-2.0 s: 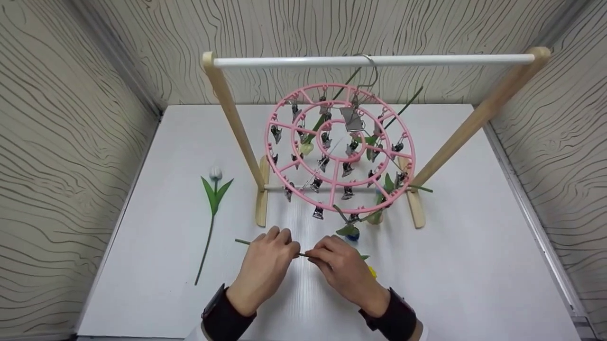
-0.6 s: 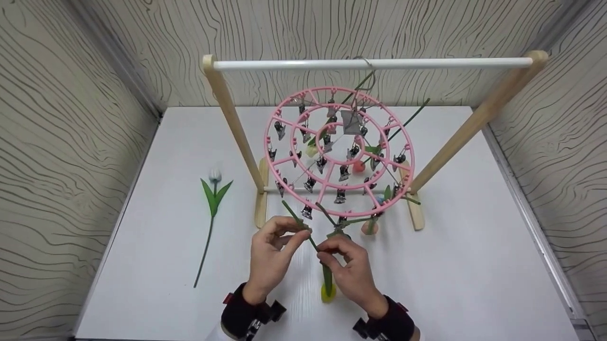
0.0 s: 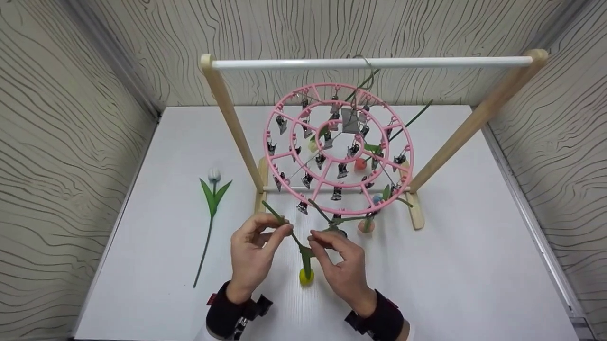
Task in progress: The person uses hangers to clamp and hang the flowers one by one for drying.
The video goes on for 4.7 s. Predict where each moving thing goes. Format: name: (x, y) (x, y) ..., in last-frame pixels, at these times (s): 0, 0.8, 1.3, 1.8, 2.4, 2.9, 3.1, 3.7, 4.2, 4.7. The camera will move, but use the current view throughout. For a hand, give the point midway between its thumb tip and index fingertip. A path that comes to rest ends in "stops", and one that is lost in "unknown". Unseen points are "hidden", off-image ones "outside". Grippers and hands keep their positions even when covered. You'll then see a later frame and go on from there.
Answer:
yellow tulip: (299, 243) (283, 237) (283, 238) (287, 239) (303, 236) (319, 238) (324, 238) (334, 238) (338, 238) (347, 236)
left hand: (294, 234) (281, 228) (280, 228) (285, 228) (302, 227) (322, 230) (329, 232) (340, 231) (343, 229) (334, 231)
right hand: (317, 246) (303, 220) (300, 212) (307, 221) (329, 225) (340, 227) (343, 228) (347, 230) (349, 230) (358, 227)

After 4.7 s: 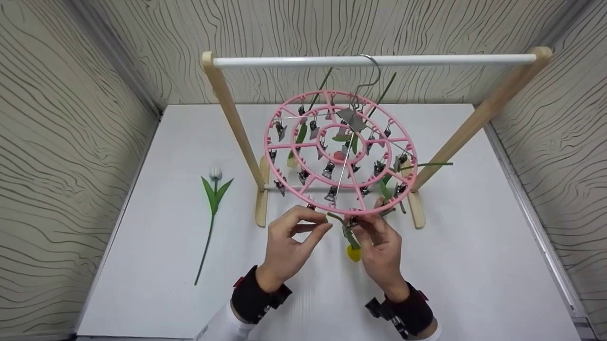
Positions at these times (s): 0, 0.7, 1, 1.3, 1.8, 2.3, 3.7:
yellow tulip: (349, 234) (360, 226) stops
pale blue-white tulip: (212, 222) (212, 222) (212, 222) (212, 222) (212, 222) (212, 223) (209, 242)
left hand: (336, 230) (300, 233) (284, 230) (259, 228) (223, 237) (217, 244) (204, 260)
right hand: (359, 226) (375, 223) (380, 223) (389, 225) (391, 237) (392, 244) (381, 253)

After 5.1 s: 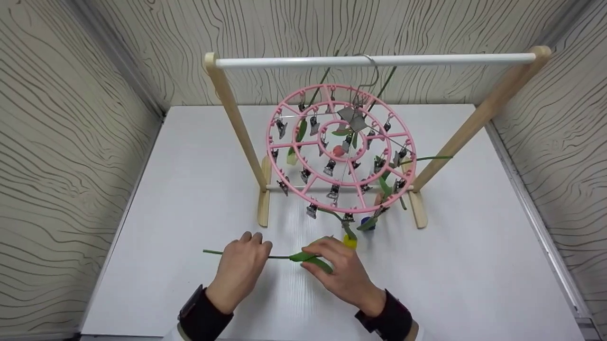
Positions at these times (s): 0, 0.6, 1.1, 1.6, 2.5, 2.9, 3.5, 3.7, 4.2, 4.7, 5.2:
pale blue-white tulip: (280, 258) (294, 264) (302, 261) (313, 252) (297, 239) (285, 234) (276, 235) (276, 235) (278, 235) (282, 234) (294, 230)
left hand: (264, 263) (280, 265) (290, 260) (275, 229) (294, 236) (282, 229) (274, 231) (274, 231) (276, 231) (283, 230) (296, 226)
right hand: (309, 267) (306, 275) (316, 274) (330, 267) (308, 252) (304, 236) (301, 211) (299, 203) (300, 205) (306, 215) (314, 226)

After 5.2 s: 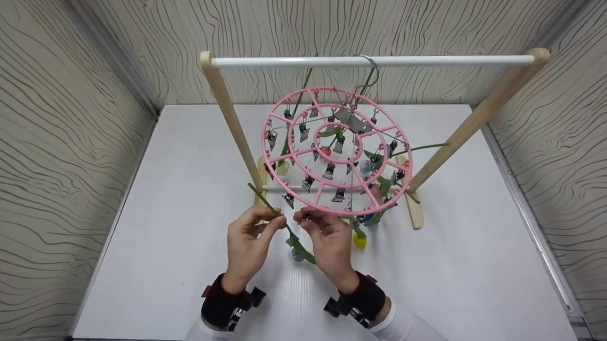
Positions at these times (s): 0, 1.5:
pale blue-white tulip: (288, 228) (311, 224)
left hand: (290, 224) (315, 224)
right hand: (308, 224) (322, 226)

